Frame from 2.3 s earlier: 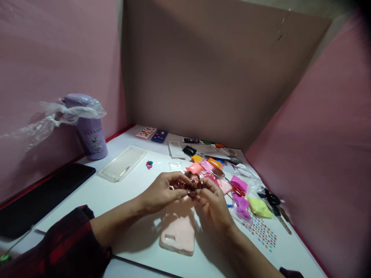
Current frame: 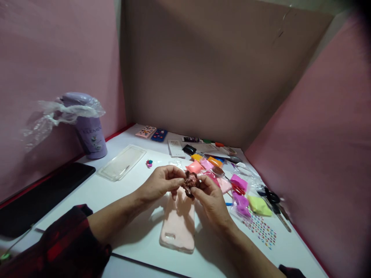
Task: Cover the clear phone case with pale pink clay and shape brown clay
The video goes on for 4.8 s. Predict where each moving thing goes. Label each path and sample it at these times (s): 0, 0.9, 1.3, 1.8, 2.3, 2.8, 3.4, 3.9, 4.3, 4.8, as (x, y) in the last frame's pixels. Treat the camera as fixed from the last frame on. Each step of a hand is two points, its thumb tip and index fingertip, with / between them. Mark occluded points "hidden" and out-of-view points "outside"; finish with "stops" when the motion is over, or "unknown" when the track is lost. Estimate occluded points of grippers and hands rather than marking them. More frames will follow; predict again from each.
brown clay piece: (191, 184) (201, 174) (193, 179) (184, 186) (186, 184) (186, 181) (187, 180) (187, 184) stops
left hand: (189, 181)/(186, 178) (174, 168)/(174, 167) (174, 161)/(173, 170) (187, 181)/(179, 183) (188, 195)/(183, 184) (189, 188)/(182, 182) (184, 183)/(185, 182) (188, 186)/(186, 187) (185, 183)/(184, 186) (191, 190)/(187, 188)
right hand: (190, 186)/(194, 181) (204, 174)/(204, 173) (199, 179)/(197, 178) (188, 188)/(188, 184) (192, 184)/(192, 185) (195, 181)/(191, 182) (198, 180)/(196, 185) (193, 185)/(193, 187) (193, 184)/(192, 183) (192, 187)/(195, 184)

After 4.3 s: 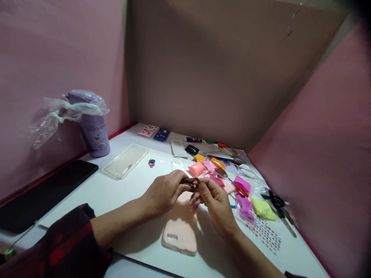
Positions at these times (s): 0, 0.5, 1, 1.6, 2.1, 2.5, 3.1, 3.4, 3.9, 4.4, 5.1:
left hand: (189, 184)/(187, 187) (194, 191)/(190, 189) (191, 190)/(192, 192) (191, 180)/(190, 186) (192, 188)/(187, 198) (192, 186)/(195, 188) (193, 188)/(194, 195) (191, 177)/(191, 183) (194, 179)/(189, 190) (190, 175)/(192, 180) (189, 175)/(192, 179)
right hand: (197, 185)/(195, 184) (195, 188)/(198, 185) (194, 190)/(195, 182) (201, 183)/(197, 182) (195, 188)/(195, 191) (194, 190)/(194, 183) (196, 187)/(193, 189) (194, 189)/(196, 181) (195, 193)/(189, 190) (194, 189)/(197, 182) (199, 186)/(198, 191)

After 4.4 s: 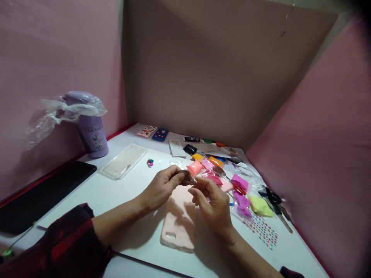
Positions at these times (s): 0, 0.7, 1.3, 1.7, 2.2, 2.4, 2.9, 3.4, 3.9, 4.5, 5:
brown clay piece: (187, 177) (190, 178) (190, 178) (189, 181) (185, 183) (185, 187) (189, 180) (171, 154) (153, 154) (152, 156) (150, 156)
left hand: (188, 173)/(190, 179) (187, 174)/(190, 177) (190, 180)/(183, 190) (191, 176)/(189, 182) (192, 182)/(191, 181) (190, 182)/(190, 188) (191, 179)/(188, 185) (168, 155)/(169, 159) (154, 155)/(153, 159) (152, 151)/(152, 157) (172, 167)/(177, 166)
right hand: (192, 188)/(195, 181) (197, 185)/(196, 189) (197, 184)/(196, 192) (195, 187)/(195, 193) (192, 190)/(192, 193) (190, 191)/(190, 195) (196, 186)/(196, 194) (200, 181)/(196, 175) (200, 182)/(197, 192) (198, 184)/(195, 191) (202, 181)/(199, 181)

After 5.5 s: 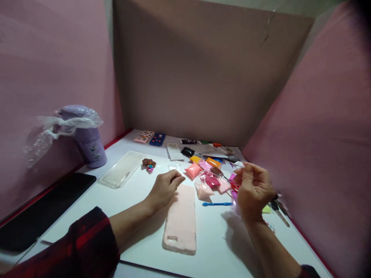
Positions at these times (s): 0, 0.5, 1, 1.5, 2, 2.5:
thin wooden stick: hidden hidden hidden (220, 177) (215, 145) (222, 147)
left hand: (183, 175)/(182, 184) (177, 169)/(179, 173) (178, 170)/(180, 173) (178, 169)/(180, 173) (178, 168)/(179, 172) (177, 166)/(177, 175)
right hand: (248, 167)/(243, 165) (226, 187)/(226, 189) (228, 185)/(226, 184) (221, 181)/(224, 182) (223, 173)/(221, 175) (216, 174)/(214, 180)

